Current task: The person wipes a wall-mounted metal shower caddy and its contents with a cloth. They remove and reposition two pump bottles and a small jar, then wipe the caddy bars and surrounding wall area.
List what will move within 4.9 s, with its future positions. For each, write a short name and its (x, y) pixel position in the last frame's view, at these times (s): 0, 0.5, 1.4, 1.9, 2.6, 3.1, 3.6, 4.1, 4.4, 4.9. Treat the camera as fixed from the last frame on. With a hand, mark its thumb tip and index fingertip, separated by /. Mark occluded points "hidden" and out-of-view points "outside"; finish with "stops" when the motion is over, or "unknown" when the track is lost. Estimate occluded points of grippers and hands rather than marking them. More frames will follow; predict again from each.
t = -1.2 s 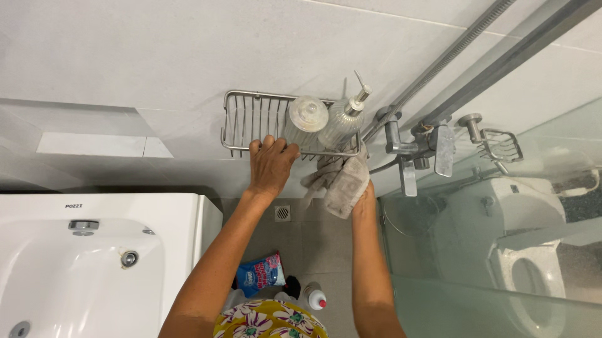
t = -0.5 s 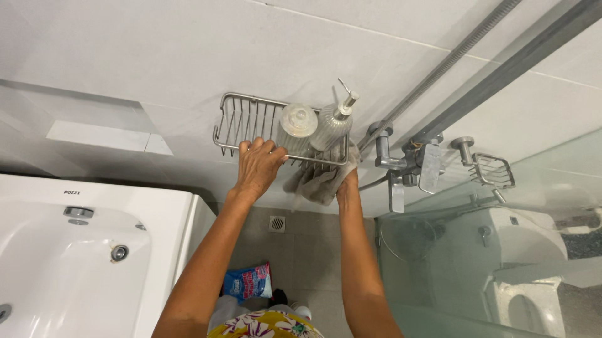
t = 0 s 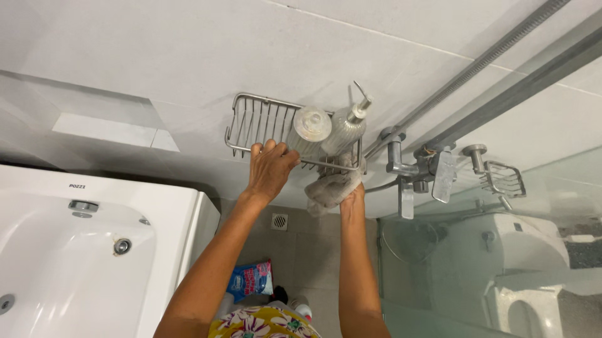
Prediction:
grey cleaning cloth: (333, 187) (347, 187) (289, 167) (284, 187) (285, 189) (362, 193) (317, 146) (327, 156) (321, 158) (328, 163)
small ribbed glass jar with lid: (309, 131) (309, 131) (309, 131) (309, 131) (309, 131) (312, 128) (275, 115) stops
left hand: (299, 161)/(295, 162) (300, 162)/(296, 165) (237, 138)/(236, 111) (239, 140)/(239, 112) (241, 139)/(242, 113) (318, 149)/(312, 103) (291, 129)/(265, 87) (283, 131)/(258, 84) stops
right hand: (347, 162)/(337, 162) (365, 174)/(358, 167) (307, 169)/(299, 156) (303, 181)/(296, 170) (280, 172)/(284, 162) (346, 187)/(373, 167) (288, 178)/(298, 131) (296, 171)/(290, 157) (292, 177)/(286, 142) (295, 173)/(288, 151)

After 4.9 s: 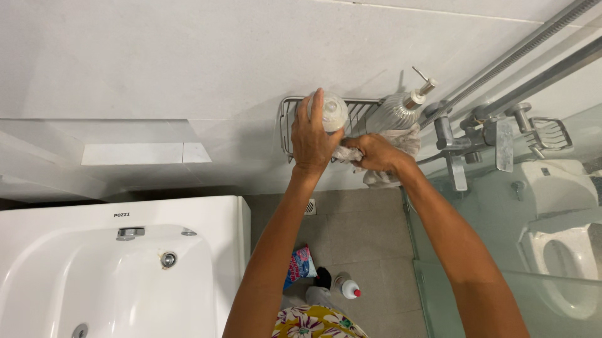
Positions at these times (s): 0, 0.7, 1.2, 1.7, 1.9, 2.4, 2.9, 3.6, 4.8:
grey cleaning cloth: (388, 153) (387, 160) (382, 163) (439, 144) (443, 184) (384, 176) (371, 160) (354, 184) (359, 169)
small ribbed glass jar with lid: (329, 115) (326, 116) (326, 117) (327, 113) (352, 112) (364, 116) (366, 115) (358, 118) (358, 118)
left hand: (343, 129)/(319, 90) (342, 127)/(315, 92) (341, 125)/(315, 92) (346, 127)/(322, 91) (367, 127)/(347, 88) (379, 130)/(365, 90) (378, 130)/(364, 90) (343, 120)/(330, 98) (277, 140)/(277, 107)
right hand: (355, 168)/(342, 147) (345, 143)/(336, 136) (343, 175)/(336, 141) (479, 141)/(451, 125) (509, 184)/(491, 159) (411, 169)/(409, 167) (392, 147)/(380, 140) (374, 176)/(372, 173) (349, 160)/(355, 161)

